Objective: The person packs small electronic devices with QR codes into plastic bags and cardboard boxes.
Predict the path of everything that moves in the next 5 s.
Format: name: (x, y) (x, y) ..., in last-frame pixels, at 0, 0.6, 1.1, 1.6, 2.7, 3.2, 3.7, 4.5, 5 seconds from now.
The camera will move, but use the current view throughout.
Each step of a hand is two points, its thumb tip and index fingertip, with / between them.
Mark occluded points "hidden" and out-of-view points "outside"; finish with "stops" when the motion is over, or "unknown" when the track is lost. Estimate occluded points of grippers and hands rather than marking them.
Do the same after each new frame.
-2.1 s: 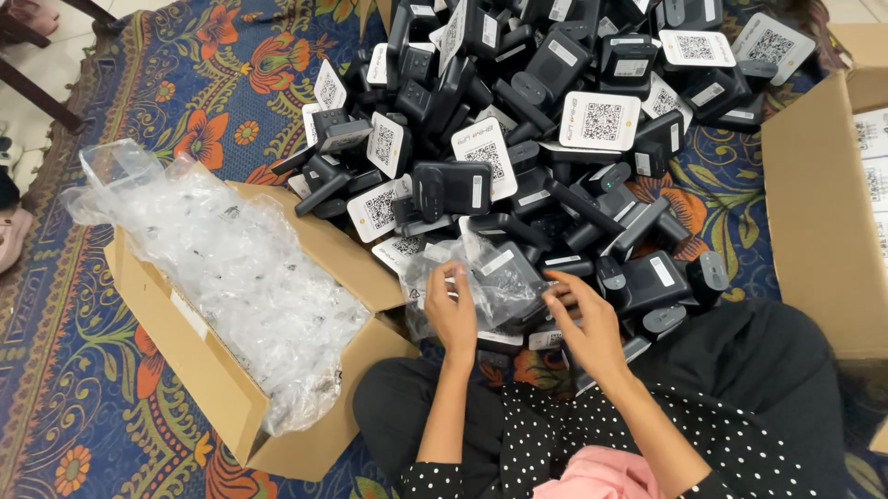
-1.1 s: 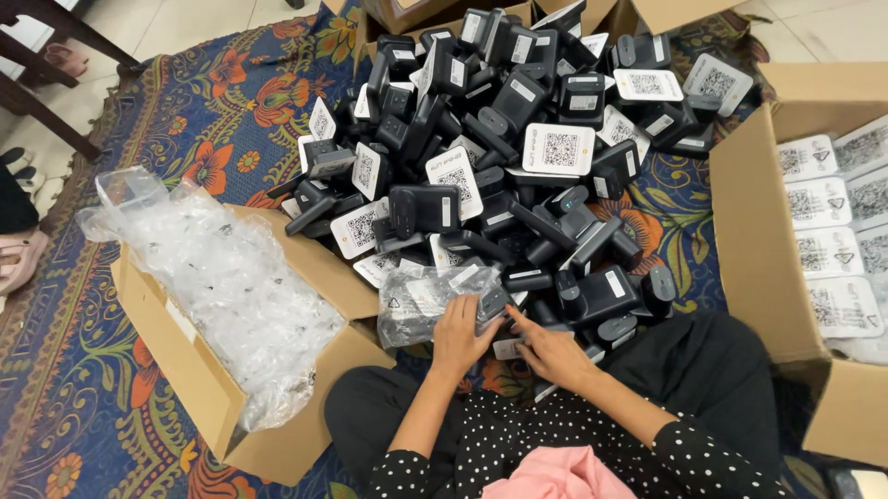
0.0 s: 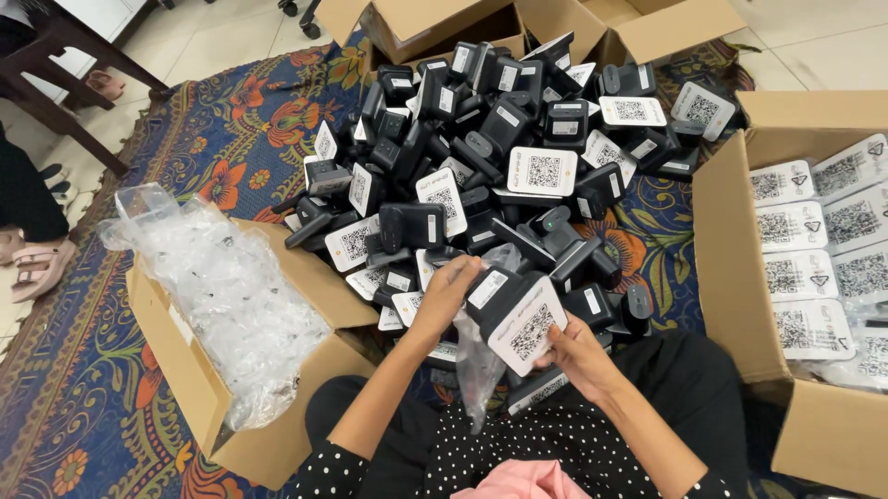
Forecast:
black QR code device: (516, 319) (572, 294) (578, 301) (562, 300) (568, 305) (546, 315) (514, 292) (506, 342) (515, 341)
clear plastic bag: (479, 353) (469, 217) (480, 240) (507, 236) (485, 245) (480, 245) (491, 272) (507, 315) (516, 326)
left hand: (476, 262)/(489, 275) (494, 268)/(504, 257) (497, 319)/(496, 291) (505, 275)/(514, 260) (500, 275)/(533, 243) (502, 278)/(537, 250) (562, 357)/(587, 324) (484, 278)/(486, 275) (509, 282)/(511, 274)
right hand: (549, 325)/(530, 317) (605, 313)/(585, 314) (609, 321)/(589, 318) (591, 317)/(575, 311) (601, 319)/(580, 311) (572, 323)/(563, 313) (558, 324)/(547, 309) (525, 279)/(516, 267) (516, 295)/(509, 281)

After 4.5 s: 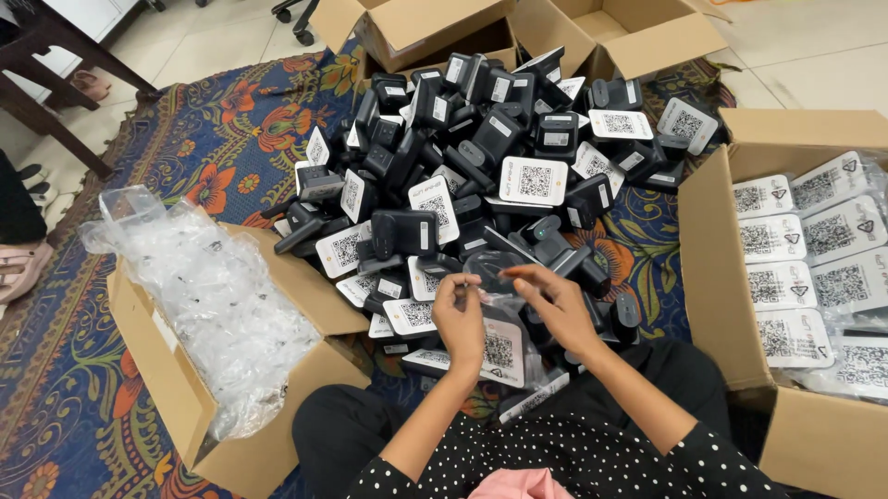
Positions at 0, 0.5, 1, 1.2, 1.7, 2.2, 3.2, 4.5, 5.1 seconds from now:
black QR code device: (499, 349) (507, 348) (524, 351) (521, 353) (515, 347) (566, 249) outside outside outside
clear plastic bag: (499, 322) (508, 332) (522, 337) (521, 345) (515, 344) (569, 245) outside outside outside
left hand: (476, 285)/(478, 282) (501, 289)/(503, 280) (524, 326)/(500, 288) (534, 343)/(514, 296) (520, 323)/(496, 314) (523, 243)/(541, 251) (857, 356)/(823, 332) (606, 265)/(615, 236) (557, 247)/(557, 228)
right hand: (517, 285)/(508, 273) (507, 302)/(500, 287) (526, 300)/(518, 279) (522, 304)/(525, 275) (524, 297)/(517, 295) (621, 266)/(617, 242) outside (636, 295)/(660, 251) (596, 290)/(597, 252)

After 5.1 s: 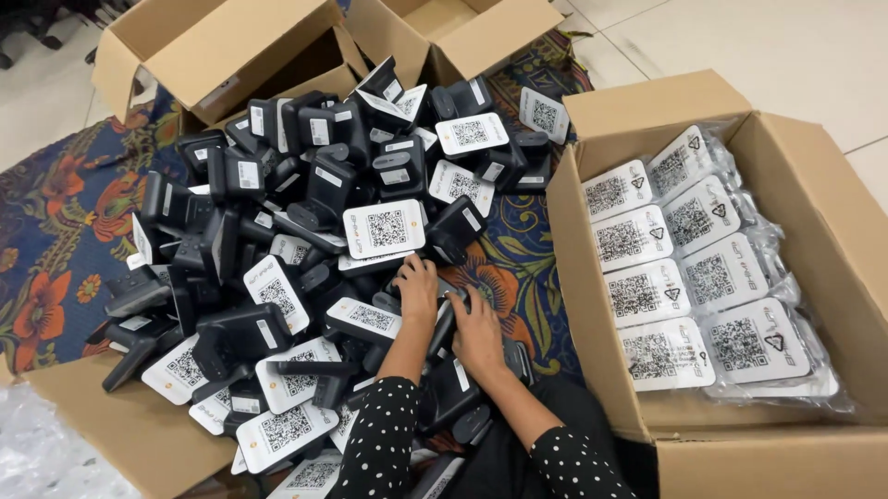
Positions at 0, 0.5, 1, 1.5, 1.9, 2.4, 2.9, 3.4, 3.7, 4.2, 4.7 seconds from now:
black QR code device with green light: (425, 284) (409, 269) (344, 347) (263, 457) (296, 464) stops
clear plastic bag: hidden hidden hidden hidden hidden hidden hidden outside (86, 494) (308, 395) (340, 409)
left hand: (425, 283)/(419, 262) (431, 287)/(435, 272) (351, 370)/(364, 339) (274, 428)/(264, 399) (97, 490)/(85, 482) (162, 455)/(162, 467) (167, 465)/(192, 477) (165, 484)/(159, 486) (147, 463)/(118, 461) (290, 443)/(269, 429) (298, 430)/(296, 420)
right hand: (463, 333)/(453, 292) (460, 328)/(460, 293) (385, 381)/(380, 340) (279, 464)/(246, 430) outside outside/(160, 493) outside/(163, 489) outside/(159, 497) outside/(184, 459) (346, 409)/(346, 399) (370, 411)/(358, 414)

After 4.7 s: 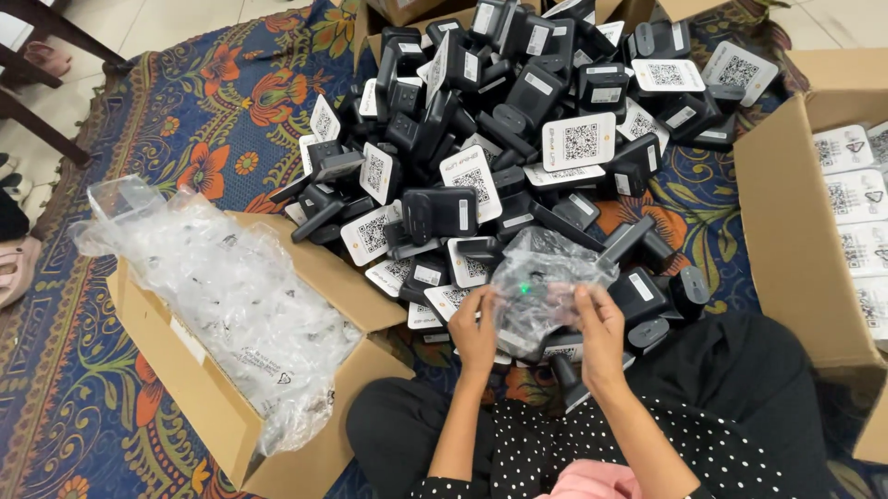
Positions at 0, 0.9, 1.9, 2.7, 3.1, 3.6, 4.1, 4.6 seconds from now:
black QR code device with green light: (524, 313) (524, 313) (524, 313) (524, 313) (524, 313) (510, 317) (524, 297) (536, 293)
clear plastic bag: (544, 284) (539, 304) (527, 301) (527, 301) (461, 274) (440, 274) (428, 272) (459, 280)
left hand: (495, 296)/(491, 288) (455, 290)/(481, 276) (458, 281)/(460, 277) (444, 248)/(442, 238) (372, 234)/(371, 220) (522, 278)/(485, 256) (457, 265)/(457, 262) (480, 264)/(489, 250)
right hand: (581, 289)/(564, 291) (607, 283)/(593, 285) (577, 326)/(563, 266) (580, 312)/(568, 278) (594, 306)/(595, 270) (509, 350)/(506, 356) (544, 323)/(537, 329) (588, 312)/(569, 295)

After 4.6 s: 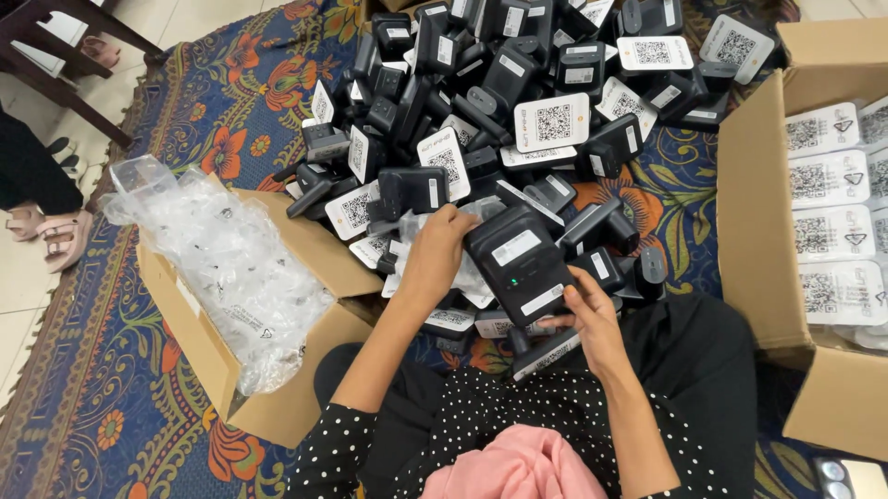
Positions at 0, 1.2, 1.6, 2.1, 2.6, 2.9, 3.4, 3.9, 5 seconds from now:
black QR code device with green light: (518, 263) (534, 300) (549, 252) (516, 256) (523, 290) (533, 296) (537, 293) (530, 283) (554, 285)
clear plastic bag: (441, 247) (470, 218) (534, 195) (506, 235) (520, 284) (532, 287) (540, 280) (532, 271) (552, 284)
left hand: (462, 233)/(472, 219) (534, 270)/(554, 238) (561, 326)/(580, 299) (579, 351)/(605, 330) (475, 225)/(482, 219) (524, 236)/(531, 231) (545, 239)/(553, 227) (517, 251)/(516, 252) (543, 247)/(531, 242)
right hand: (570, 285)/(554, 268) (562, 303)/(551, 294) (583, 295)/(573, 278) (555, 301)/(546, 283) (542, 297)/(563, 264) (566, 283)/(564, 264) (552, 262)/(553, 255) (540, 264)/(552, 232) (567, 274)/(598, 240)

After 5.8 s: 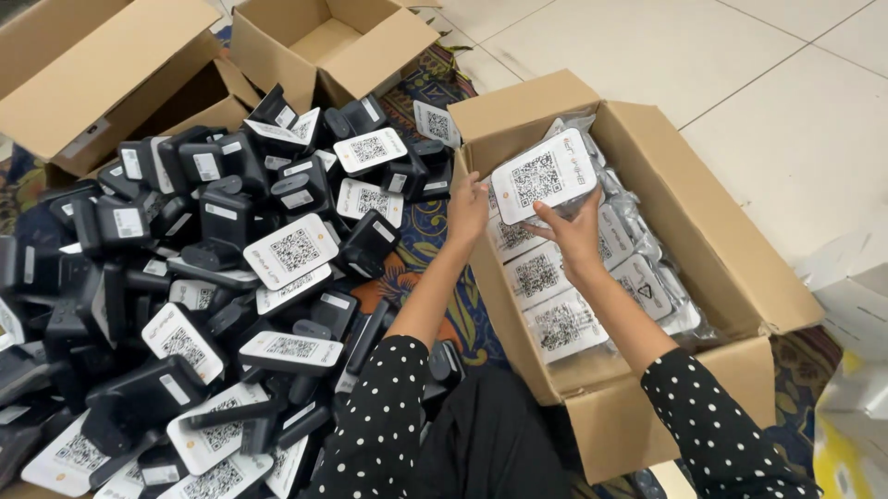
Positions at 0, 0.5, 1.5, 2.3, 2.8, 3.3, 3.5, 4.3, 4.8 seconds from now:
black QR code device with green light: (544, 176) (496, 170) (479, 174) stops
clear plastic bag: (544, 172) (501, 163) (485, 171) stops
black QR code device: (369, 243) (369, 243) (379, 246) (246, 358) (234, 450) (227, 477) (230, 479) outside outside
clear plastic bag: hidden hidden hidden hidden hidden hidden hidden outside (218, 420)
left hand: (482, 185)/(474, 172) (512, 210)/(497, 180) (377, 258)/(363, 234) (245, 392)/(243, 357) outside/(228, 467) outside outside outside outside/(153, 490)
right hand: (537, 207)/(575, 170) (492, 198)/(516, 169) (423, 317)/(400, 297) (301, 387)/(289, 381) outside outside outside outside (299, 429)/(317, 391)

